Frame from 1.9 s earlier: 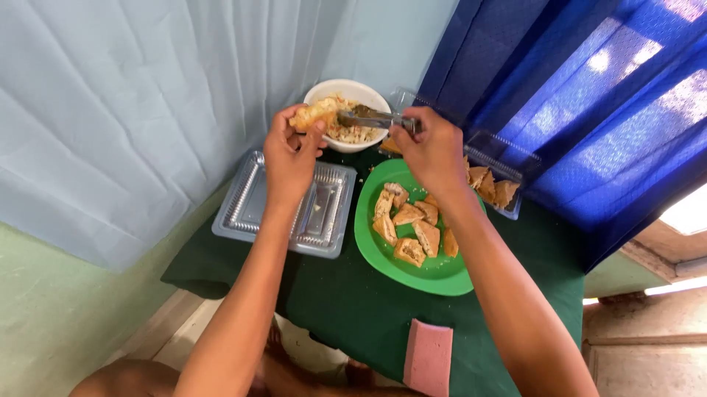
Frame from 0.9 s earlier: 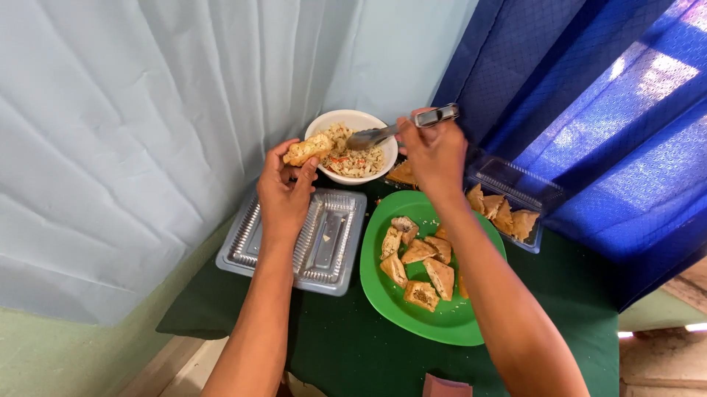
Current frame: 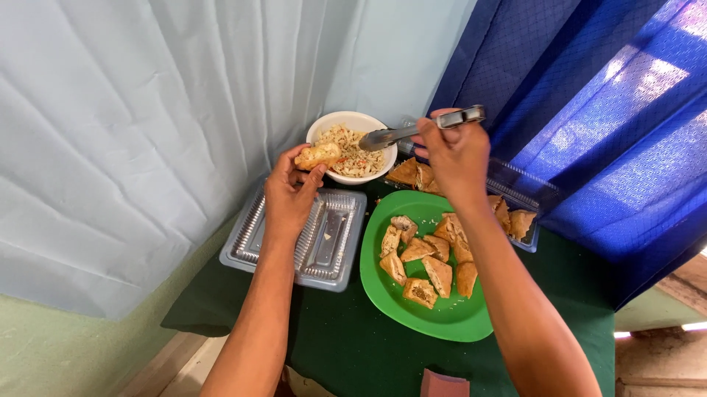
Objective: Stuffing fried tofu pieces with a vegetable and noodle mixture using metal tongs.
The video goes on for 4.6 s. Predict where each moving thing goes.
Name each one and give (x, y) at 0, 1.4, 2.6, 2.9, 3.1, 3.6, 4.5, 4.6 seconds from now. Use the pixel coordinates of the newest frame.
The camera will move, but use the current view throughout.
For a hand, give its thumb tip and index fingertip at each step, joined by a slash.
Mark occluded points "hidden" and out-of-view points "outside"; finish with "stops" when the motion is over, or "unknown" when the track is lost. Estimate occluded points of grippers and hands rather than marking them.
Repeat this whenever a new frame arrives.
metal tongs: (421, 128) (401, 147) (422, 140) (369, 154) (393, 130) (380, 141) stops
left hand: (324, 166)/(308, 147) (332, 174)/(322, 154) (323, 166)/(308, 149) stops
right hand: (425, 122)/(433, 118) (416, 134)/(419, 136) (430, 130)/(446, 129) (362, 162)/(376, 144) (388, 133)/(406, 119) (379, 136)/(393, 137) (393, 126)/(400, 139) (387, 129)/(397, 143)

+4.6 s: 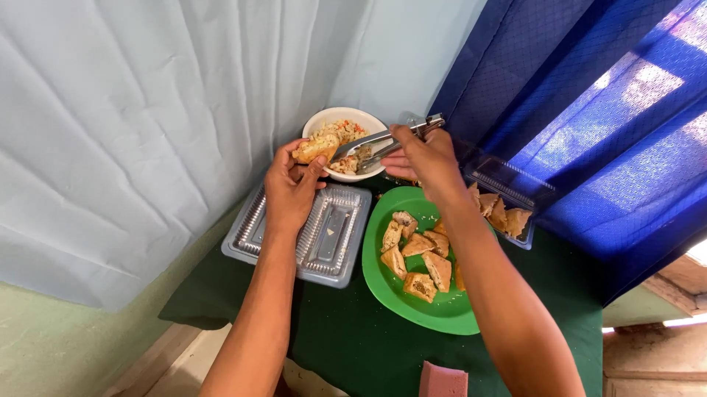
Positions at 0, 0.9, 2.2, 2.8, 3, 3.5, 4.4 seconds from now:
metal tongs: (388, 139) (396, 127) (414, 136) (413, 135) (418, 132) (427, 139) (415, 138)
right hand: (393, 125)/(400, 139) (395, 126)/(407, 114) (418, 135)/(425, 125) (423, 134)/(433, 119) (432, 129)/(442, 116) (430, 138)/(442, 129) (423, 137)/(431, 125)

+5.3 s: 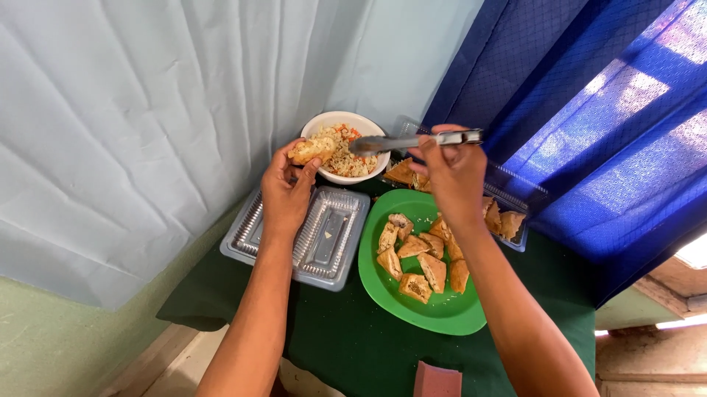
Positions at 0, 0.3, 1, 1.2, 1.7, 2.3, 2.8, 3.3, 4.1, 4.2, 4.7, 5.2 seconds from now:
fried tofu piece: (313, 150) (311, 150) (317, 153) (319, 155) (316, 153) (318, 155) (313, 151) (306, 147) (316, 152) (321, 156) (326, 159) (323, 161)
metal tongs: (415, 141) (388, 151) (421, 131) (411, 135) (411, 140) (412, 142) (414, 138) (389, 153) (425, 135) (422, 136) (414, 136) (395, 145)
left hand: (319, 158)/(304, 141) (319, 157)/(303, 140) (325, 163)/(311, 144) (326, 165)/(312, 145) (322, 162)/(309, 145) (326, 165)/(313, 147) (321, 161)/(307, 145) (314, 155)/(296, 141) (324, 161)/(310, 141) (327, 163)/(316, 143) (330, 168)/(323, 147) (331, 169)/(320, 147)
right hand: (425, 138)/(434, 130) (392, 152)/(402, 141) (442, 126)/(446, 120) (428, 130)/(435, 122) (422, 140)/(434, 126) (423, 140)/(432, 132) (418, 143)/(433, 128) (391, 158)/(405, 144) (442, 133)/(452, 124) (437, 133)/(447, 122) (426, 135)/(439, 117) (417, 137)/(423, 135)

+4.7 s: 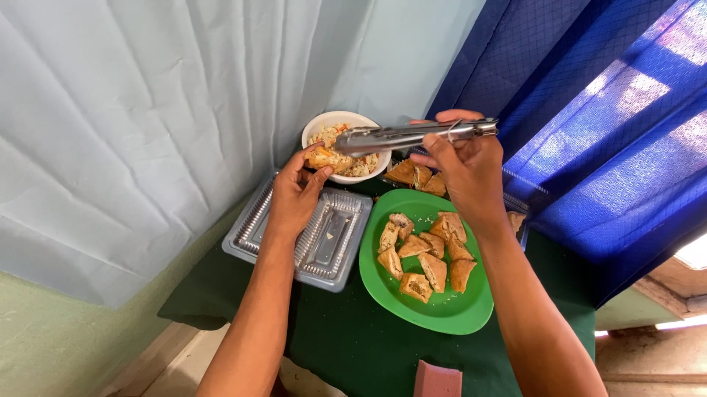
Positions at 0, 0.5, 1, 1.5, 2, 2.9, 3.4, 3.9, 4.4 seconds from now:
metal tongs: (415, 136) (396, 145) (413, 133) (399, 132) (426, 122) (402, 135) (414, 134) stops
left hand: (331, 168)/(324, 146) (331, 169)/(321, 147) (324, 162)/(312, 145) (322, 162)/(308, 143) (322, 162)/(310, 144) stops
right hand: (427, 135)/(440, 117) (418, 137)/(424, 135) (434, 128)/(439, 125) (396, 136)/(410, 124) (437, 117)/(448, 110) (413, 133)/(427, 117) (426, 132)/(440, 117) stops

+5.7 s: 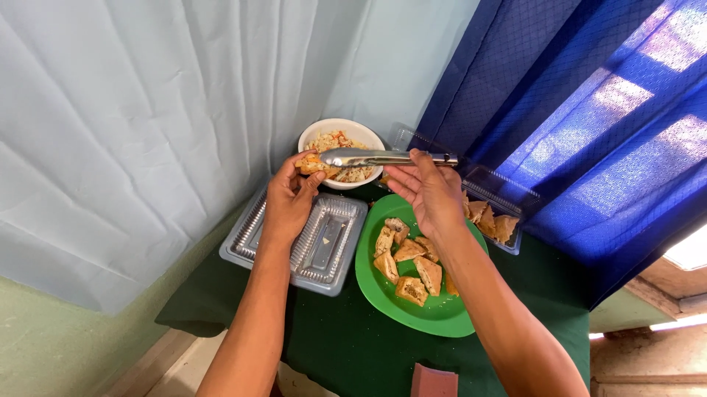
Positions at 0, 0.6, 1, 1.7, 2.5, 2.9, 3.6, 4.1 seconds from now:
fried tofu piece: (315, 165) (314, 165) (322, 168) (298, 154) (302, 153) (304, 154) (304, 155) (318, 164)
metal tongs: (388, 158) (398, 153) (382, 147) (403, 144) (410, 143) (403, 147) (417, 140) (392, 136)
left hand: (323, 173)/(314, 155) (326, 173)/(317, 155) (329, 175)/(319, 158) (303, 159)/(287, 142) (310, 161)/(294, 143) (310, 162)/(297, 144) (312, 161)/(297, 144) (327, 173)/(313, 153)
right hand: (413, 149)/(410, 158) (425, 145)/(429, 139) (408, 143)/(415, 137) (411, 142)/(426, 133) (411, 144)/(426, 131) (400, 149)/(413, 134) (422, 137)/(434, 128) (409, 128)/(416, 120)

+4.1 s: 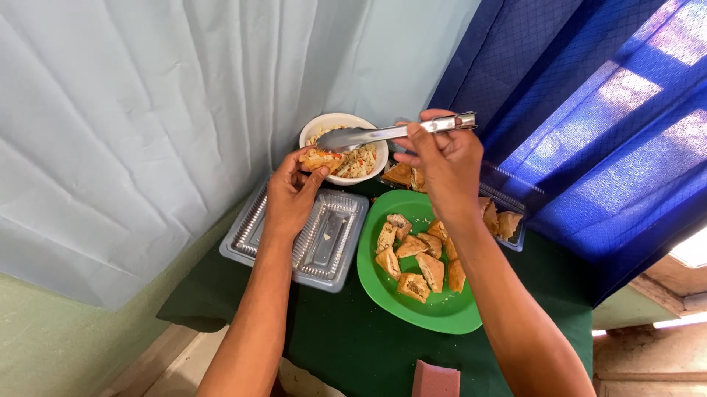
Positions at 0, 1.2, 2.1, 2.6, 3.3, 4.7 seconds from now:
metal tongs: (395, 131) (400, 137) (384, 151) (400, 142) (411, 145) (398, 134)
right hand: (413, 123)/(421, 115) (427, 128)/(429, 125) (410, 140)/(413, 143) (427, 133)/(430, 135) (410, 147)/(422, 130) (401, 138)/(415, 116)

